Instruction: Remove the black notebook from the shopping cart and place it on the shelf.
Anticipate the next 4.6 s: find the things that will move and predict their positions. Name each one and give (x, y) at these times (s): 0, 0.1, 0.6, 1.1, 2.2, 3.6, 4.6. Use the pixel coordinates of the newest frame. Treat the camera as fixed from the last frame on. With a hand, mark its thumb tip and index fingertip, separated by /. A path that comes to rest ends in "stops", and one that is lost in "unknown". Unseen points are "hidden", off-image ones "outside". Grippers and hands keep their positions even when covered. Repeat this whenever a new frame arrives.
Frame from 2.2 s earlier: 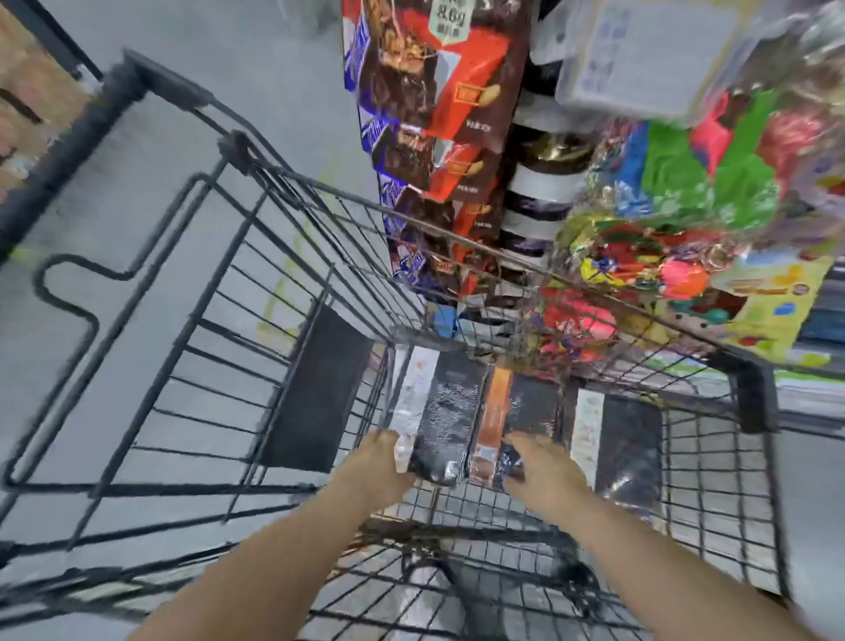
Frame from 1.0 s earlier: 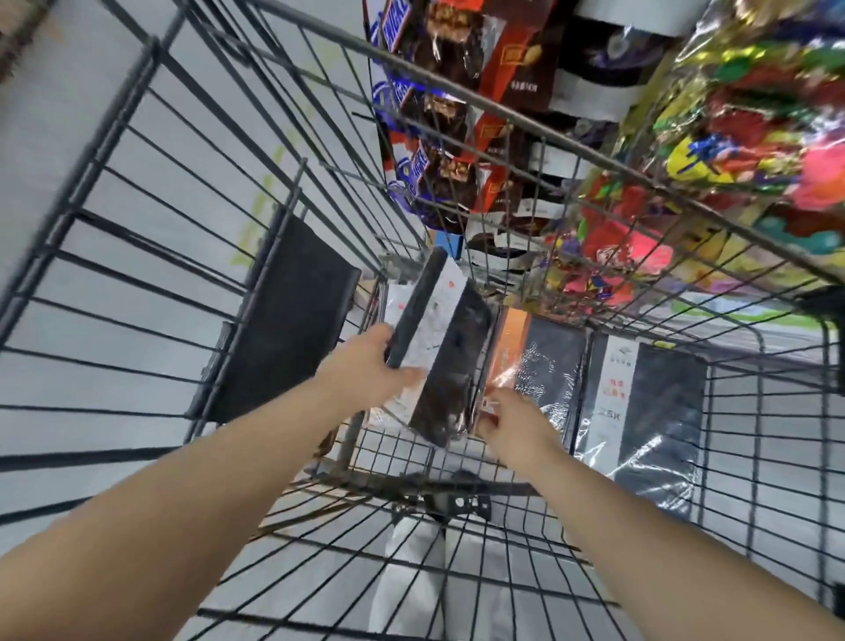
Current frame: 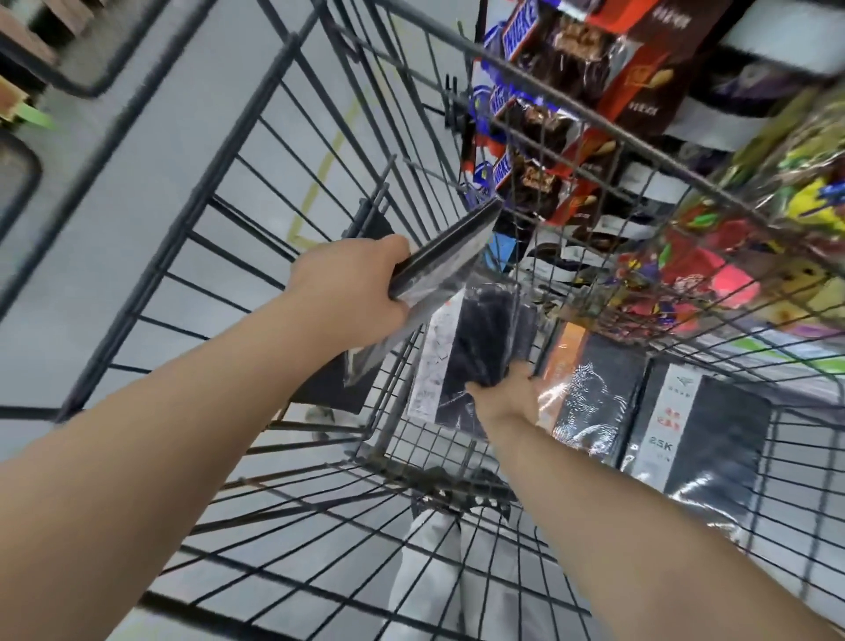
black notebook with white band: (422, 291) (415, 288) (438, 365) outside outside outside outside
black notebook with white band: (465, 354) (465, 351) (660, 543) hidden hidden outside outside
left hand: (412, 286)/(399, 259) (397, 288)/(387, 259) (418, 338)/(403, 315) unknown
right hand: (466, 381)/(503, 369) (468, 375)/(493, 361) (629, 436)/(645, 430) unknown

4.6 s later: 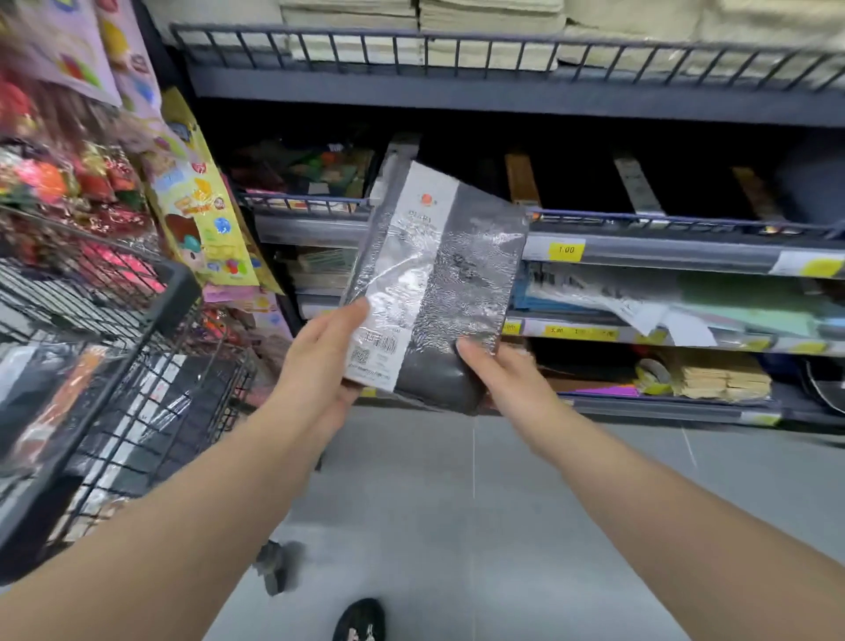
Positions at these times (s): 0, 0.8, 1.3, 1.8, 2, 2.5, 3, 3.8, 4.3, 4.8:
black notebook with white band: (438, 288) (447, 195) (425, 185) (423, 174) stops
left hand: (369, 305)/(375, 310) (341, 284)/(318, 241) (344, 261)/(326, 190) (348, 266)/(325, 192) (348, 265)/(325, 192) (342, 280)/(327, 204) (99, 349)/(97, 249) outside outside outside
right hand: (457, 335)/(453, 347) (474, 201)/(495, 209) (427, 221)/(449, 178) (424, 217)/(416, 195) (433, 209)/(417, 189) (412, 265)/(406, 217) (241, 318)/(248, 217) outside outside outside

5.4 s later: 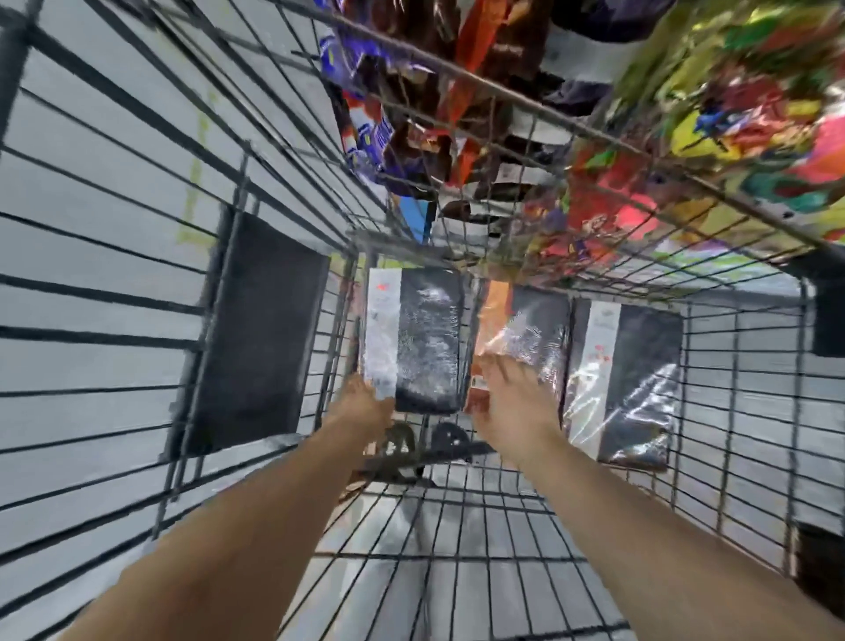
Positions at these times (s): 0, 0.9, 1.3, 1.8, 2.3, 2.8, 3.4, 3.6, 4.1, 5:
black notebook with white band: (413, 340) (405, 324) (331, 292) (302, 284) (349, 299) outside outside outside outside outside
black notebook with white band: hidden (437, 351) (412, 343) (390, 349) (504, 377) outside outside outside outside outside
left hand: (390, 398)/(363, 383) (399, 355)/(374, 360) (326, 316)/(293, 319) (283, 301)/(252, 302) (311, 311)/(244, 292) unknown
right hand: (470, 404)/(483, 350) (458, 398)/(471, 354) (403, 346)/(454, 320) (395, 338)/(438, 332) (513, 361)/(547, 341) outside outside outside outside outside

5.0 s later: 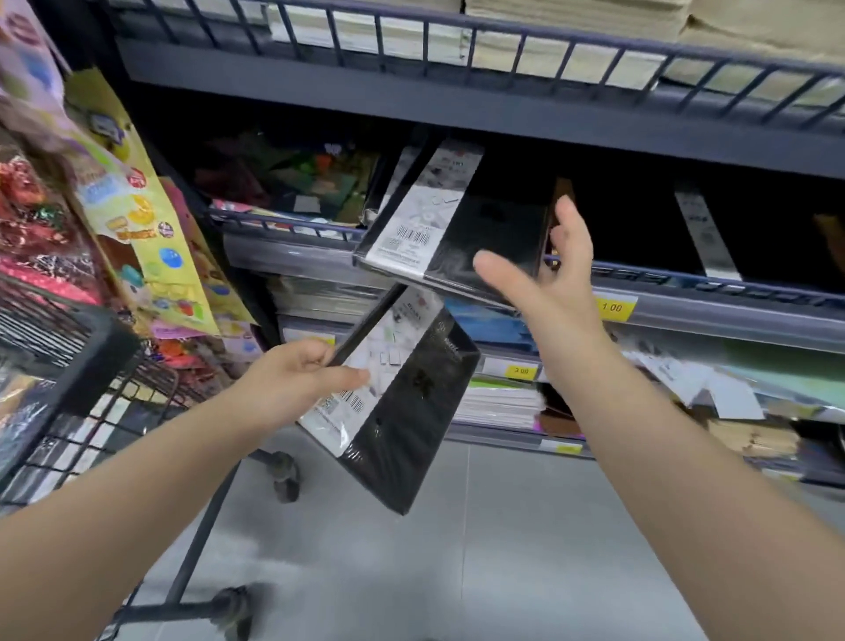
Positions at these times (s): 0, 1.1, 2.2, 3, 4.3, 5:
black notebook with white band: (392, 394) (384, 412) (449, 200) (442, 171) (443, 185) (443, 185)
black notebook with white band: (462, 222) (435, 193) hidden hidden hidden hidden
left hand: (376, 374)/(336, 384) (313, 457)/(336, 418) (326, 285)/(311, 201) (338, 305)/(313, 209) unknown
right hand: (475, 256)/(557, 194) (512, 322)/(516, 327) (466, 265)/(516, 196) (463, 224)/(432, 186) outside outside

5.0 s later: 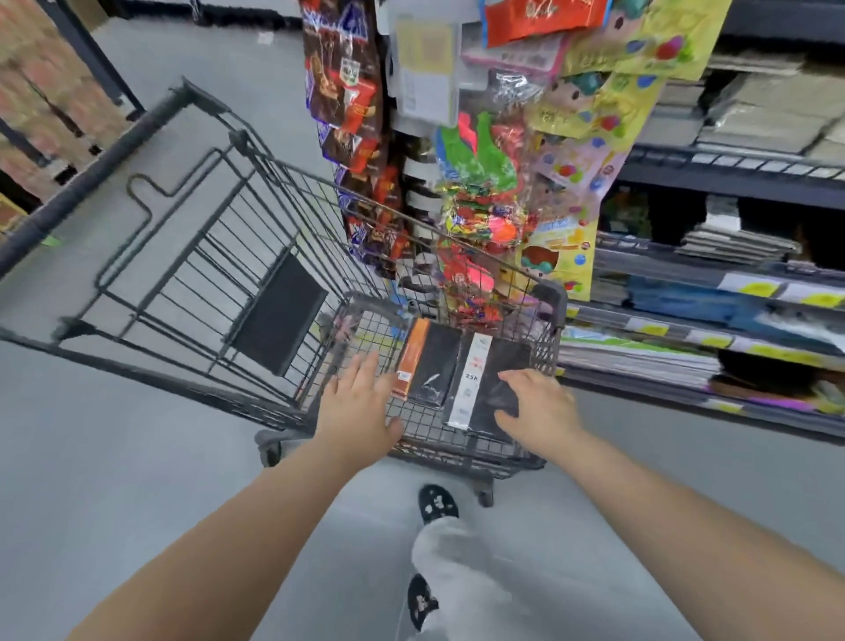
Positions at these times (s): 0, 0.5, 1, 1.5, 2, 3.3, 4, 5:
black notebook with orange band: (428, 361) (428, 361) (428, 361) (426, 356) (375, 315) (354, 273) (662, 356) outside
black notebook with orange band: hidden hidden hidden hidden (428, 360) (433, 327) (777, 473) outside
left hand: (400, 414)/(393, 366) (358, 360)/(348, 333) (390, 371)/(377, 351) (418, 371)/(395, 370) (368, 335)/(364, 323) (352, 278)/(353, 258) (645, 343)/(631, 320) outside/(830, 333)
right hand: (497, 409)/(499, 371) (458, 368)/(468, 341) (429, 378)/(452, 362) (434, 380)/(450, 363) (406, 378)/(433, 358) (449, 330)/(462, 325) (803, 476)/(821, 484) outside

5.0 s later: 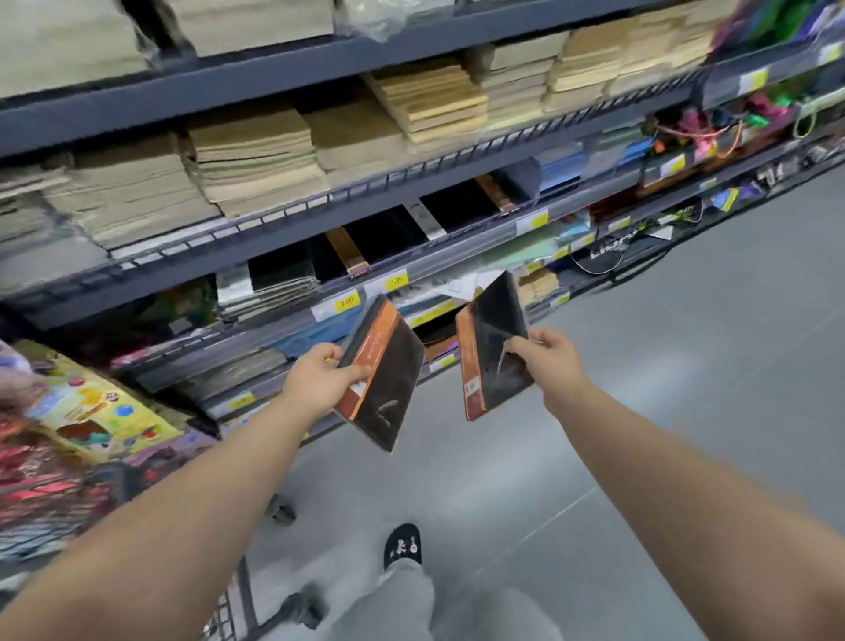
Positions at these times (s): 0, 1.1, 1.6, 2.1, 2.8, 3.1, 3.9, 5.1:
black notebook with orange band: (380, 373) (367, 345) (370, 345) (386, 290) (369, 233) stops
black notebook with orange band: (494, 346) (389, 253) (369, 249) (360, 256) (348, 266) (348, 266) hidden hidden
left hand: (371, 367)/(348, 362) (370, 343)/(353, 348) (370, 351)/(358, 345) (390, 309)/(379, 308) (360, 327)/(334, 292) (367, 331)/(335, 292) (376, 368)/(346, 331) outside
right hand: (505, 347)/(510, 343) (396, 275)/(395, 241) (390, 257)/(380, 246) (418, 307)/(416, 308) (396, 241)/(402, 252) (398, 256)/(398, 236) (409, 320)/(394, 282) outside

